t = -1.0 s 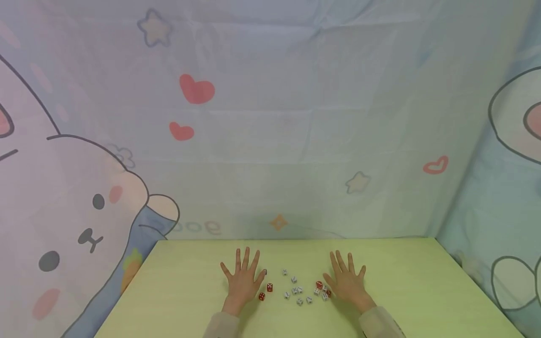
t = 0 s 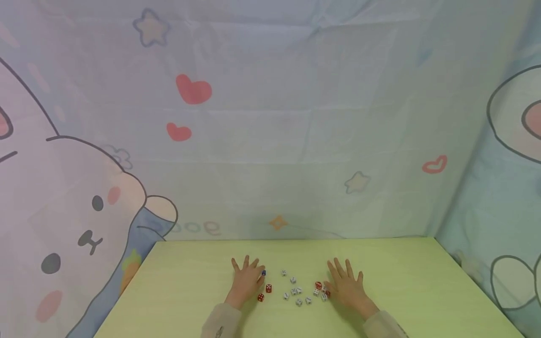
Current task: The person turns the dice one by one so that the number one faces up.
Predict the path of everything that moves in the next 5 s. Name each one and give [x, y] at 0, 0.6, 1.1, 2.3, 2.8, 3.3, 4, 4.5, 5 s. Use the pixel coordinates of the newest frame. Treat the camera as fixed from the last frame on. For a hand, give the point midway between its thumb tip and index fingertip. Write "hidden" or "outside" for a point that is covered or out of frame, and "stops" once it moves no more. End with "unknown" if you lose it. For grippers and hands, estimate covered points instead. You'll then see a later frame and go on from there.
white die: [324, 289] [324, 289] [324, 289] [326, 287] [328, 283] [328, 283] [333, 279] [333, 277] hidden
right hand: [321, 265] [322, 269] [321, 274] [318, 281] [322, 276] [322, 276] [327, 272] [319, 272] [313, 279]

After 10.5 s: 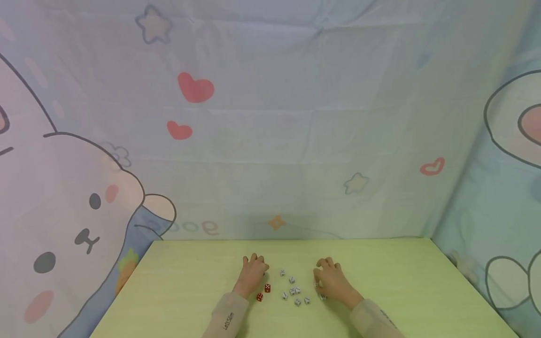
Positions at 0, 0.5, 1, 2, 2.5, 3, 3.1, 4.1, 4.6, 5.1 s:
right hand: [312, 278] [312, 278] [312, 271] [316, 270] [322, 286] [320, 287] [320, 287] [322, 289] [325, 287] [323, 285]

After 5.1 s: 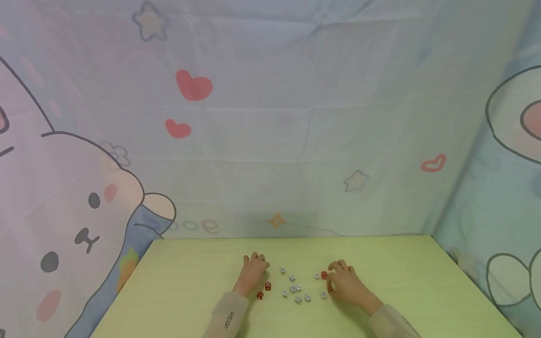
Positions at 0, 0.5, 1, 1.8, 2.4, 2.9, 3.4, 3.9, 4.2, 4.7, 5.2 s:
small red die: [330, 289] [313, 276] stops
white die: [323, 296] [323, 296] [323, 296] [323, 296] [324, 294] [325, 293] [324, 293] [327, 293] [328, 291] [346, 280] [340, 276]
right hand: [323, 283] [308, 270] [305, 270] [317, 285] [319, 288] [319, 287] [321, 287] [322, 287] [324, 285] [338, 274] [334, 268]

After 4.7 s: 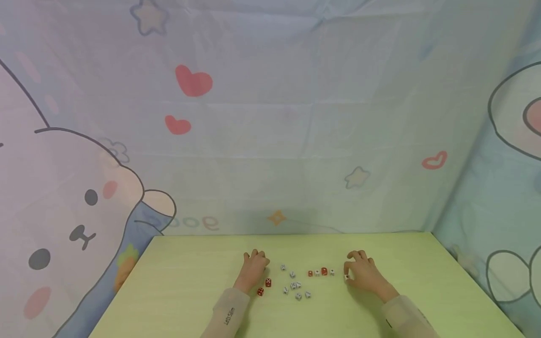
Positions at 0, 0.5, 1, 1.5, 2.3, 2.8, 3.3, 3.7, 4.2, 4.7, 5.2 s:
white die: [308, 295] [308, 295] [308, 295] [308, 295] [310, 294] [309, 292] [310, 291] [318, 288] [342, 280] stops
right hand: [338, 271] [334, 266] [332, 265] [310, 277] [305, 285] [305, 281] [305, 284] [313, 281] [335, 274] [335, 273] [315, 278]

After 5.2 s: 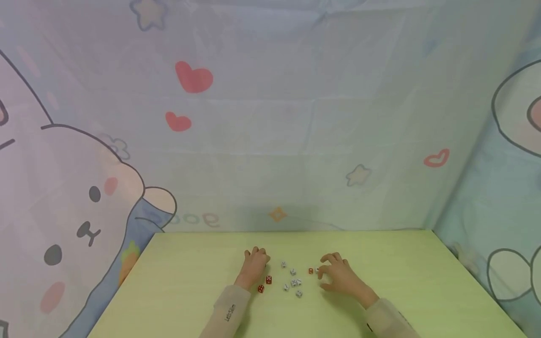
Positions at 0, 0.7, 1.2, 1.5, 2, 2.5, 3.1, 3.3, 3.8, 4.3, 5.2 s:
white die: [298, 294] [298, 293] [308, 291] [311, 290] [309, 288] [310, 288] [327, 279] [332, 278] [333, 278] hidden hidden
right hand: [315, 275] [295, 286] [304, 284] [307, 284] [306, 280] [307, 280] [322, 271] [325, 270] [327, 270] [316, 269] [296, 274]

